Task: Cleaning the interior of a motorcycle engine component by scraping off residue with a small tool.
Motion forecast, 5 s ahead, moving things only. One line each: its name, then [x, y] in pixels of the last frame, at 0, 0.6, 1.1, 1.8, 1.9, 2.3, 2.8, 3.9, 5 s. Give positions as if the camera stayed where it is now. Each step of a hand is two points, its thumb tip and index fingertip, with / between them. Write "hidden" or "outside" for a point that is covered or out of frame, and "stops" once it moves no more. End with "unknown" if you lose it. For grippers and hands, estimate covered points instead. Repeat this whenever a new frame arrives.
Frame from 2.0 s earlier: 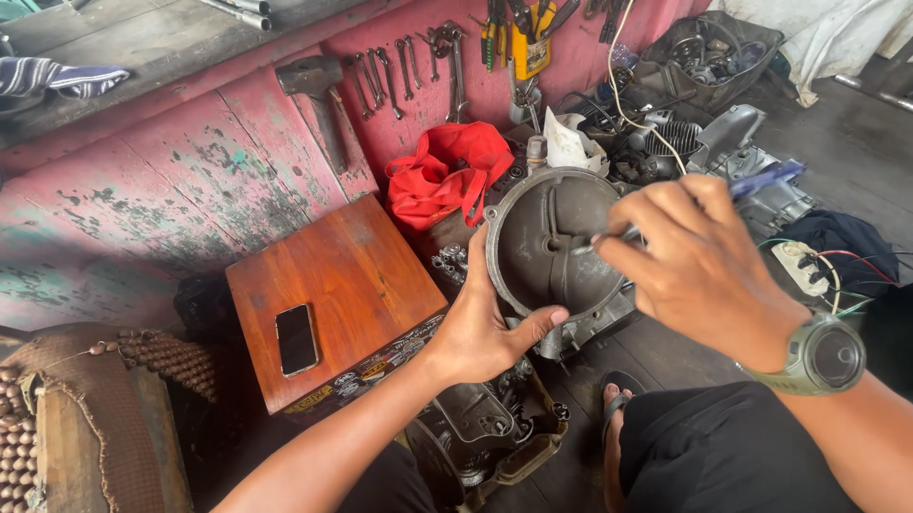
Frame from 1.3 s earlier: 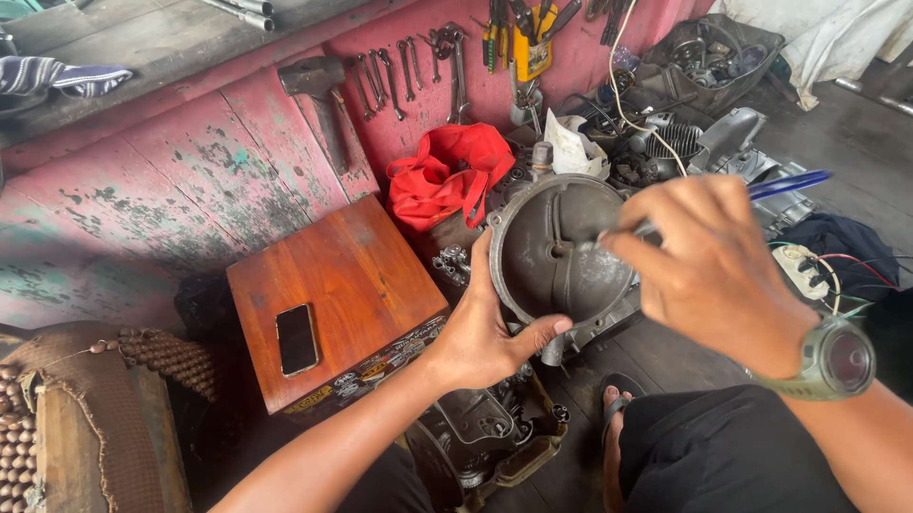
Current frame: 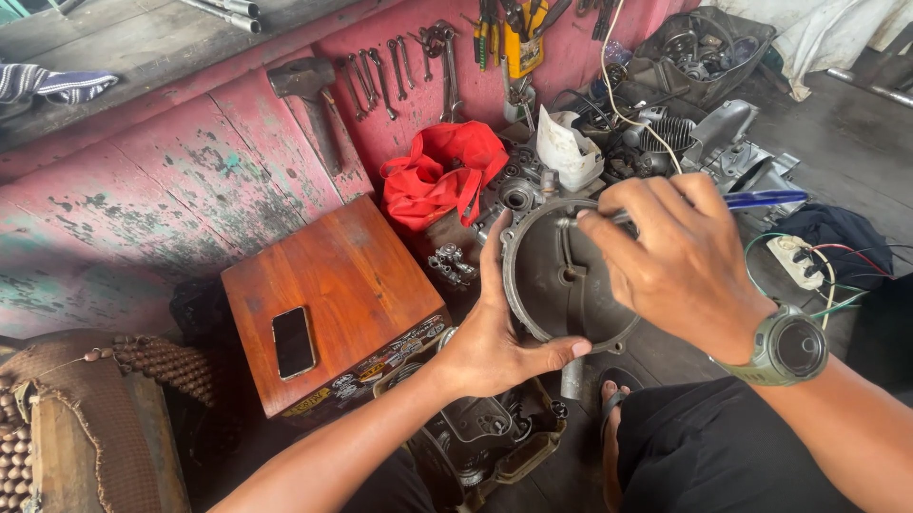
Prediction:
round grey metal engine cover: [571, 275] [569, 279] [567, 279] [568, 278] [571, 278] [574, 281] [575, 281] [553, 297] [551, 308]
small blue-handled brush: [678, 211] [713, 200] [656, 222] [709, 192] [710, 192] [698, 196] [665, 204] [604, 236] [658, 219]
left hand: [581, 346]/[500, 214] [581, 344]/[517, 236] [586, 355]/[519, 233] [577, 344]/[514, 231] [574, 344]/[515, 231] [572, 348]/[515, 224] [558, 335]/[524, 225] [471, 256]/[567, 254] [496, 250]/[584, 251]
right hand: [614, 214]/[590, 222] [619, 195]/[615, 199] [590, 240]/[573, 243] [637, 196]/[623, 197] [637, 193]/[624, 195] [626, 201]/[625, 197] [616, 208]/[615, 200] [571, 248]/[557, 233] [605, 235]/[583, 238]

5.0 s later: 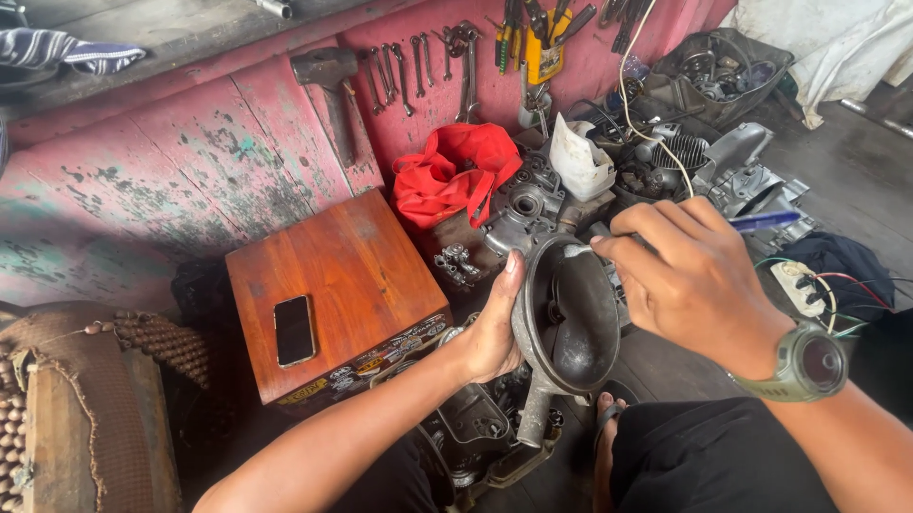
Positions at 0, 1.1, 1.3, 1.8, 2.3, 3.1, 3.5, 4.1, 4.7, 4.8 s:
round grey metal engine cover: [566, 315] [555, 300] [556, 305] [565, 306] [570, 307] [561, 308] [559, 312] [556, 318] [570, 316] [568, 317]
small blue-handled brush: [680, 234] [687, 231] [690, 228] [694, 234] [694, 229] [698, 205] [689, 219] [669, 251] [676, 253] [676, 252]
left hand: [516, 253]/[601, 260] [479, 241]/[576, 234] [479, 240]/[580, 239] [497, 245]/[585, 241] [507, 240]/[590, 242] [505, 268]/[569, 263] [509, 275]/[570, 269] [500, 255]/[576, 266] [521, 246]/[597, 269] [517, 248]/[592, 270]
right hand: [626, 246]/[603, 248] [650, 233]/[645, 227] [649, 236]/[648, 221] [641, 244]/[609, 243] [627, 241]/[606, 241] [670, 210]/[670, 195] [656, 223]/[661, 206] [631, 247]/[630, 233] [643, 249]/[639, 237] [643, 251]/[641, 237]

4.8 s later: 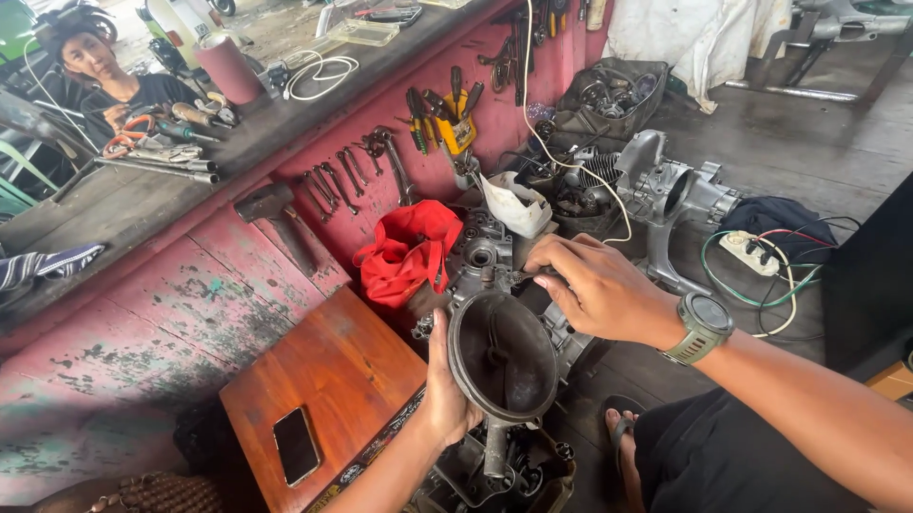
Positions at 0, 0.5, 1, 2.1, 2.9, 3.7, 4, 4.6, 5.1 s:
left hand: [438, 312]/[513, 308] [440, 313]/[523, 310] [443, 310]/[523, 306] [449, 315]/[521, 307] [453, 327]/[521, 314] [484, 353]/[515, 304] [484, 349]/[515, 303] [481, 348]/[503, 282] [497, 365]/[507, 288]
right hand: [542, 281]/[536, 270] [550, 281]/[546, 270] [556, 283]/[552, 270] [557, 283]/[552, 271] [557, 282]/[554, 269] [547, 285]/[544, 271] [547, 284]/[545, 270] [551, 279]/[546, 273] [549, 270]/[560, 265]

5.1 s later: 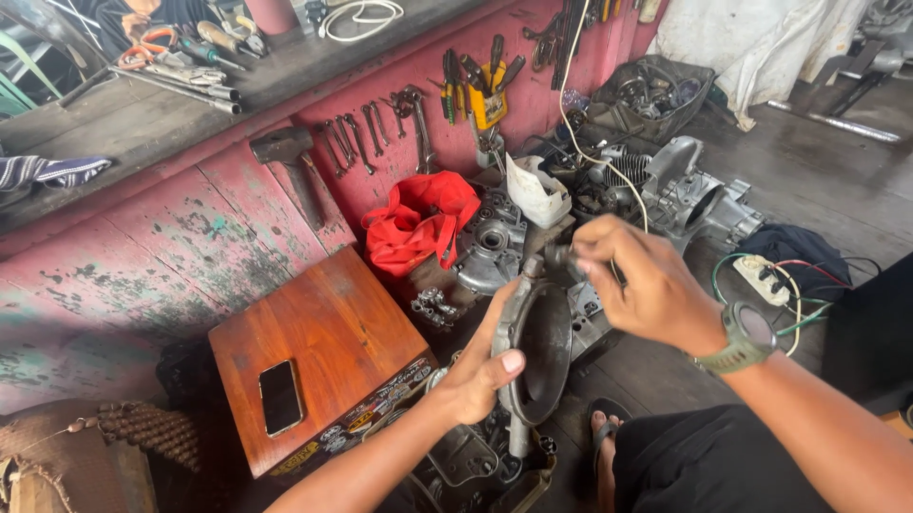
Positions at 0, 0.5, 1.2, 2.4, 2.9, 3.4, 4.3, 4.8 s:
round grey metal engine cover: [532, 349] [520, 336] [513, 324] [508, 326] [504, 325] [505, 323] [511, 326] [502, 318]
small blue-handled brush: [606, 262] [591, 275] [582, 271] [583, 280] [587, 279] [589, 280] [585, 269] [581, 263]
left hand: [518, 356]/[531, 276] [534, 349]/[518, 268] [554, 341]/[508, 251] [544, 339]/[506, 261] [539, 326]/[494, 258] [539, 323]/[498, 258] [495, 297]/[501, 254] [446, 287]/[509, 274]
right hand: [581, 264]/[594, 262] [567, 281]/[566, 268] [564, 280]/[555, 276] [562, 279]/[557, 270] [566, 279]/[562, 270] [567, 278]/[560, 271] [567, 275]/[555, 265] [567, 264]/[554, 247]

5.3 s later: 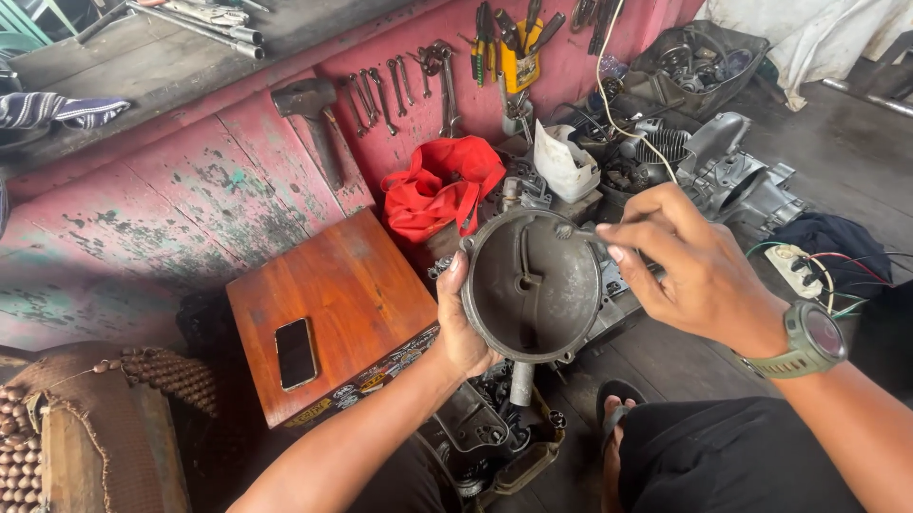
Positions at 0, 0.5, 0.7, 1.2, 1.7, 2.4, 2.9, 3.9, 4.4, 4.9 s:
round grey metal engine cover: [532, 284] [537, 291] [543, 295] [543, 294] [549, 296] [557, 293] [530, 277] [527, 279] [522, 285] [516, 278]
small blue-handled brush: [625, 239] [611, 263] [614, 257] [615, 260] [612, 261] [599, 259] [628, 269] [616, 273] [620, 255] [617, 272]
left hand: [459, 257]/[527, 233] [468, 260]/[528, 242] [477, 260]/[536, 244] [477, 257]/[541, 244] [488, 257]/[555, 246] [502, 254]/[567, 246] [467, 252]/[519, 225] [456, 248]/[518, 220] [464, 275]/[528, 218] [460, 283]/[529, 262]
right hand: [620, 251]/[606, 233] [600, 275]/[590, 267] [606, 266]/[595, 265] [611, 268]/[592, 263] [597, 264]/[585, 261] [593, 271]/[571, 259] [617, 284]/[612, 275] [609, 275]/[617, 278] [621, 261]/[631, 271] [613, 294]/[614, 293]

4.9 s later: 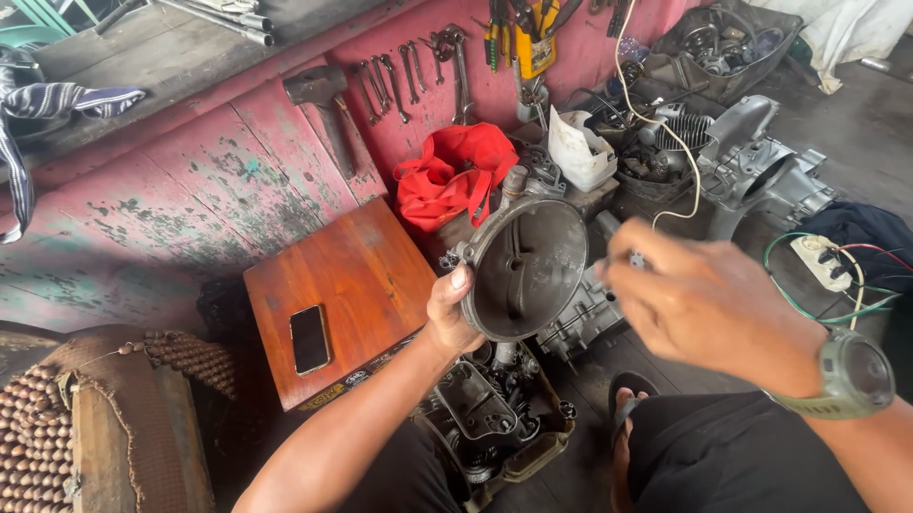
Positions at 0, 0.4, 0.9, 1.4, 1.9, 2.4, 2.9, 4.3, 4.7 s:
round grey metal engine cover: [524, 268] [523, 267] [534, 271] [527, 261] [532, 259] [531, 262] [521, 250] [484, 225] [492, 230]
small blue-handled brush: [628, 262] [606, 308] [603, 287] [596, 288] [612, 280] [595, 294] [578, 296] [619, 264] [616, 259]
left hand: [467, 272]/[538, 252] [462, 284]/[506, 218] [475, 294]/[527, 223] [455, 265]/[511, 238] [459, 247]/[527, 231] [460, 260]/[513, 237] [452, 245]/[509, 213] [400, 209]/[462, 176] [405, 208]/[477, 178]
right hand: [623, 285]/[624, 284] [603, 336]/[598, 321] [604, 301]/[594, 293] [588, 295]/[568, 290] [573, 292]/[564, 290] [585, 310]/[583, 310] [575, 305]/[570, 308] [601, 273]/[602, 265] [591, 285]/[584, 277]

